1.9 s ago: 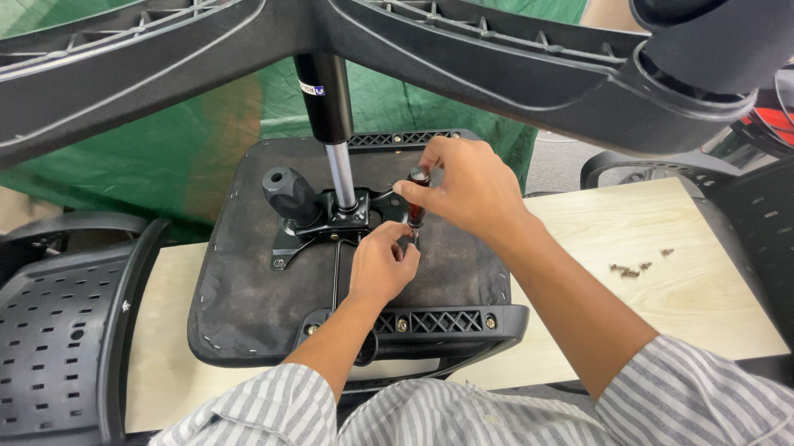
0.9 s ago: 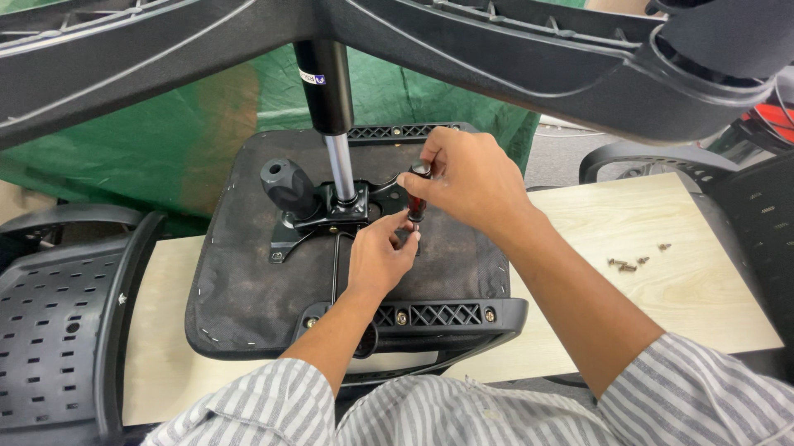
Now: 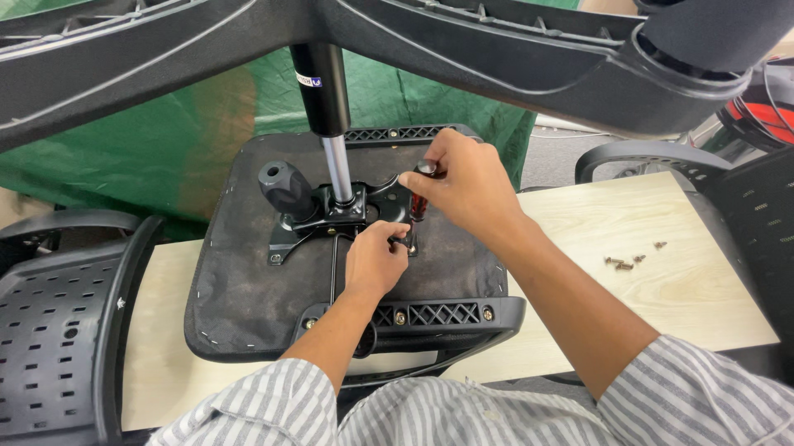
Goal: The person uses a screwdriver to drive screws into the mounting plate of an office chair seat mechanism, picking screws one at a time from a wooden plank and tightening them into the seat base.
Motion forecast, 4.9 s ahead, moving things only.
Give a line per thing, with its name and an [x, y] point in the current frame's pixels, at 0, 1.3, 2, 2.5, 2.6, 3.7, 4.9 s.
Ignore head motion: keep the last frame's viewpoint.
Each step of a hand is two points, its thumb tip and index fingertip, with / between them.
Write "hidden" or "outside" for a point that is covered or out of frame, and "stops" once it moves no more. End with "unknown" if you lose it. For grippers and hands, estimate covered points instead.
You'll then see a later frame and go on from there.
red and black screwdriver: [418, 206] [605, 304] [632, 307] [643, 286] [641, 266] [469, 278] [319, 281]
small metal screw: hidden hidden hidden hidden hidden [434, 234] [253, 255]
left hand: [397, 245]/[405, 229] [423, 245]/[413, 240] [533, 222]/[530, 221] [546, 232]/[544, 233] [547, 234]/[545, 234] [429, 238]/[418, 223] [170, 283]/[169, 269]
right hand: [403, 179]/[436, 165] [611, 266]/[612, 270] [630, 268]/[636, 274] [628, 265]/[633, 266] [628, 267]/[633, 268] [438, 232]/[436, 229] [260, 261]/[258, 250]

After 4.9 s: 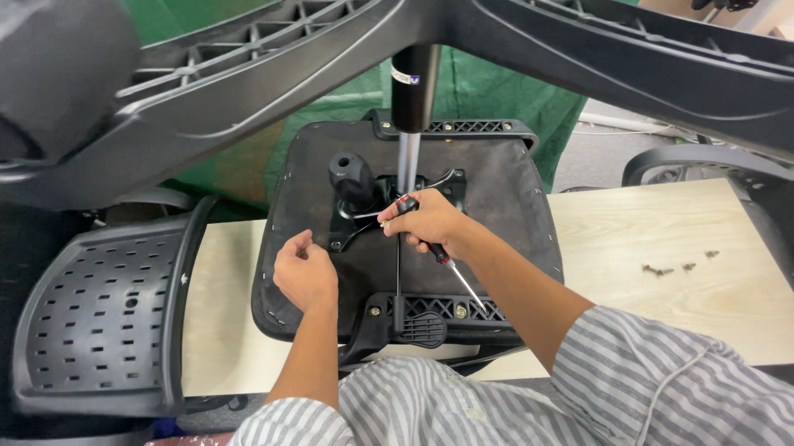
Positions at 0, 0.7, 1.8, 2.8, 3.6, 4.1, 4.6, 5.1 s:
red and black screwdriver: [440, 254] [416, 240] [432, 244] [447, 241] [447, 245] [441, 243] [413, 186] [370, 183]
black star-shaped chair base: [424, 19] [424, 19] outside outside stops
left hand: [310, 245]/[307, 233] [359, 254]/[353, 236] [317, 87]/[348, 83] [339, 163]/[344, 163] [388, 246]/[383, 233] [388, 239]/[382, 232] stops
right hand: [389, 231]/[385, 221] [372, 230]/[369, 223] [378, 216]/[384, 220] [403, 231]/[401, 226] [391, 232]/[398, 231] [390, 231]/[396, 235] [360, 132]/[375, 142] [354, 145]/[366, 143]

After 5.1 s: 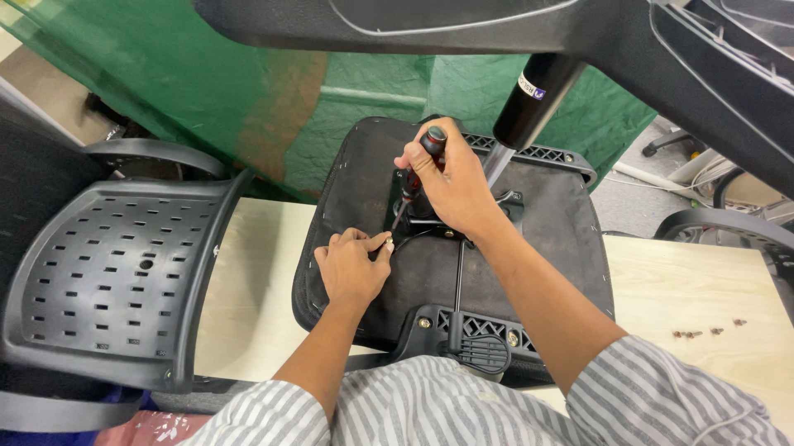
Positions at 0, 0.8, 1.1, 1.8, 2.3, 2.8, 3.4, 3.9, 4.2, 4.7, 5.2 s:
red and black screwdriver: [412, 188] [407, 197] [404, 194] [406, 199] [405, 200] [404, 200] [400, 201] [390, 201] [389, 200] [391, 197] [394, 195]
right hand: [410, 145]/[417, 147] [405, 157]/[412, 158] [396, 164]/[404, 143] [403, 178]/[410, 151] [403, 180]/[410, 156] [401, 182]/[407, 157] [396, 185]/[404, 160] [379, 191]/[383, 162] [390, 187]/[378, 161] [397, 178]/[380, 143] [397, 180]/[385, 142]

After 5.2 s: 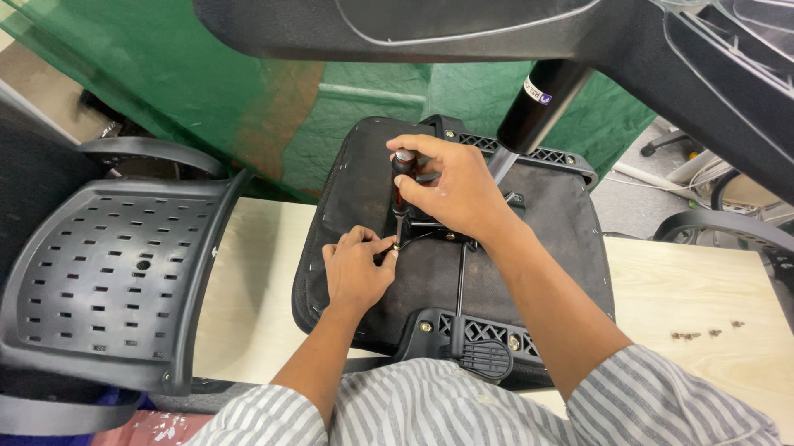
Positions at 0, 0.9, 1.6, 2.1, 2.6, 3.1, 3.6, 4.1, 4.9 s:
red and black screwdriver: [401, 201] [468, 229] [414, 227] [413, 244] [449, 278] [449, 279] [451, 281] [452, 278] [417, 237]
right hand: [404, 185]/[391, 146] [423, 168]/[432, 160] [399, 238]/[401, 237] [403, 266]/[415, 270] [399, 252]/[404, 254] [402, 245]/[399, 245] [402, 249]/[400, 246] [401, 246]/[405, 250] [403, 247]/[408, 255]

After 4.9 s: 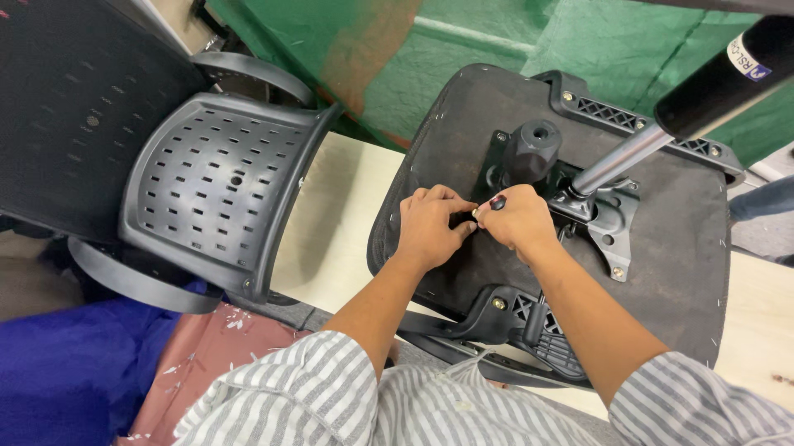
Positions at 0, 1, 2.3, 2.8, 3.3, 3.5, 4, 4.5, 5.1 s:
red and black screwdriver: [499, 204] [499, 203] [629, 192] [543, 192] [532, 187] [526, 179] [513, 181] [509, 181] [501, 180]
right hand: [480, 212]/[484, 221] [479, 217]/[488, 224] [700, 122]/[688, 173] [616, 142]/[607, 161] [591, 144]/[568, 160] [553, 162]/[538, 148] [522, 167]/[526, 130] [526, 175]/[530, 138] [500, 176]/[522, 140]

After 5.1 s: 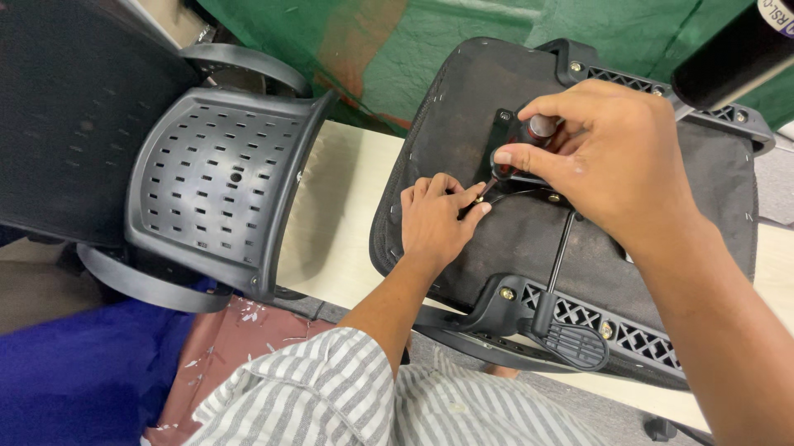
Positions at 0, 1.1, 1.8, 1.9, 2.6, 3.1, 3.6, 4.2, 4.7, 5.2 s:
red and black screwdriver: [506, 165] [510, 165] [509, 159] [511, 154] [518, 155] [513, 165] [505, 157] [486, 155] [498, 156] [504, 148]
left hand: [486, 209]/[483, 189] [489, 204]/[482, 185] [490, 200]/[479, 179] [491, 200]/[476, 182] [485, 197]/[482, 182] [481, 197]/[481, 177] [484, 203]/[469, 183] [473, 197]/[478, 179] [482, 200]/[475, 177] [486, 199]/[474, 189]
right hand: [505, 160]/[527, 118] [532, 176]/[529, 130] [506, 121]/[538, 116] [501, 146]/[540, 120] [526, 149]/[551, 127] [516, 157]/[523, 117] [516, 155]/[514, 120] [485, 144]/[494, 108] [500, 142]/[489, 110] [504, 152]/[490, 101]

